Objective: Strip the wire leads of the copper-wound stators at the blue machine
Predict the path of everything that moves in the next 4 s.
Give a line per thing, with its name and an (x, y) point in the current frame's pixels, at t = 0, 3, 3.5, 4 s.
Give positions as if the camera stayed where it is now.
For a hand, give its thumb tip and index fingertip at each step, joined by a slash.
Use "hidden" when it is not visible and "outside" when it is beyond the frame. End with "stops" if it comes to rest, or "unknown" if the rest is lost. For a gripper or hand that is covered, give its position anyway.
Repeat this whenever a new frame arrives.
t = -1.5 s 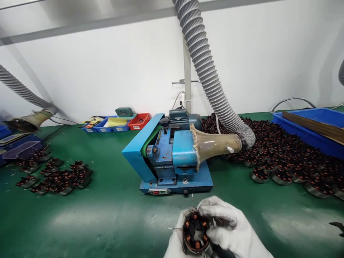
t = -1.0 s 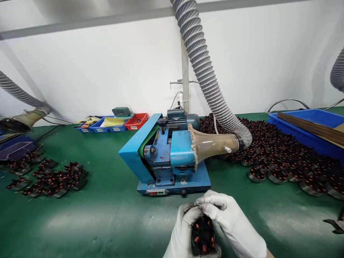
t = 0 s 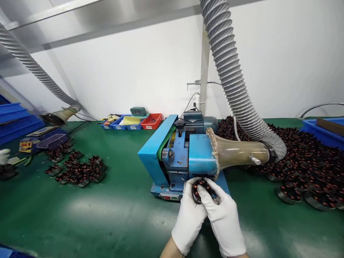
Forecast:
copper-wound stator: (203, 191) (84, 187) stops
copper-wound stator: hidden (206, 190) (208, 210) (211, 239)
right hand: (200, 186)/(200, 180) (197, 186)/(203, 196) unknown

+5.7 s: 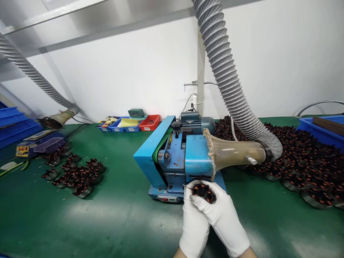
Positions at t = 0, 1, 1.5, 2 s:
copper-wound stator: (203, 194) (209, 241) (213, 250) (216, 254)
left hand: (200, 190)/(200, 184) (214, 233)/(209, 226) (206, 227)/(218, 232) outside/(211, 222)

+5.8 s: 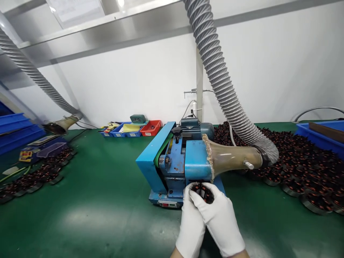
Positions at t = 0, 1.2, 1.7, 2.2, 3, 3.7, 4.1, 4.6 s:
copper-wound stator: (202, 194) hidden (212, 239) (203, 199) (206, 239) (223, 243) (223, 245) outside
right hand: (193, 190)/(196, 187) (250, 213)/(240, 221) (227, 204)/(225, 195) (194, 198)/(194, 188) outside/(219, 229) outside outside/(231, 232) (233, 230)/(231, 230)

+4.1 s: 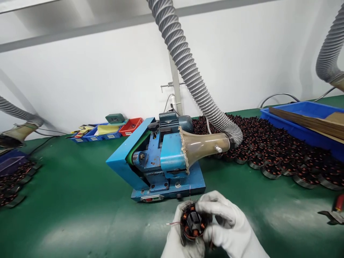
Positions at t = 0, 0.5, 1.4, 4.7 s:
copper-wound stator: (193, 222) (203, 237) (183, 187) (21, 185)
left hand: (192, 201)/(195, 205) (215, 254)/(201, 217) (180, 187)/(176, 176) (181, 190)/(176, 179)
right hand: (200, 231)/(198, 209) (197, 208)/(198, 208) (171, 182)/(175, 175) (171, 183)/(173, 180)

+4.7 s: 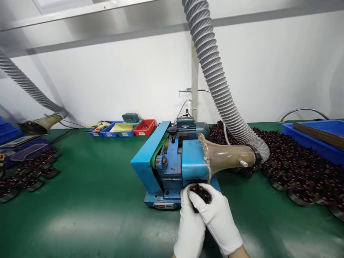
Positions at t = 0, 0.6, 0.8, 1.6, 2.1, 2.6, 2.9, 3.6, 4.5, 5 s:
copper-wound stator: (199, 196) (201, 206) (200, 197) (222, 256) outside (202, 214) (199, 197) (214, 246) (238, 255) (238, 255)
left hand: (200, 201)/(194, 188) (198, 209)/(195, 196) (197, 200)/(193, 188) outside/(217, 228) outside/(231, 226) (198, 212)/(195, 197) (195, 197)/(195, 187) outside/(209, 221) (238, 255)/(239, 230) (221, 226)/(226, 229)
right hand: (191, 192)/(192, 189) (194, 202)/(195, 197) (191, 190)/(191, 190) (229, 228)/(231, 242) (236, 211)/(234, 217) (190, 220)/(193, 198) (191, 196)/(191, 189) (224, 233)/(230, 253) (247, 242)/(244, 242) (241, 232)/(240, 230)

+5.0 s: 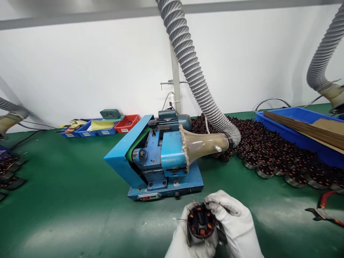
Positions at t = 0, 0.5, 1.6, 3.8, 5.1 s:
copper-wound stator: (202, 224) (187, 211) (173, 183) outside outside
right hand: (208, 206)/(208, 205) (192, 214)/(193, 187) (173, 183)/(177, 177) (209, 190)/(206, 191) unknown

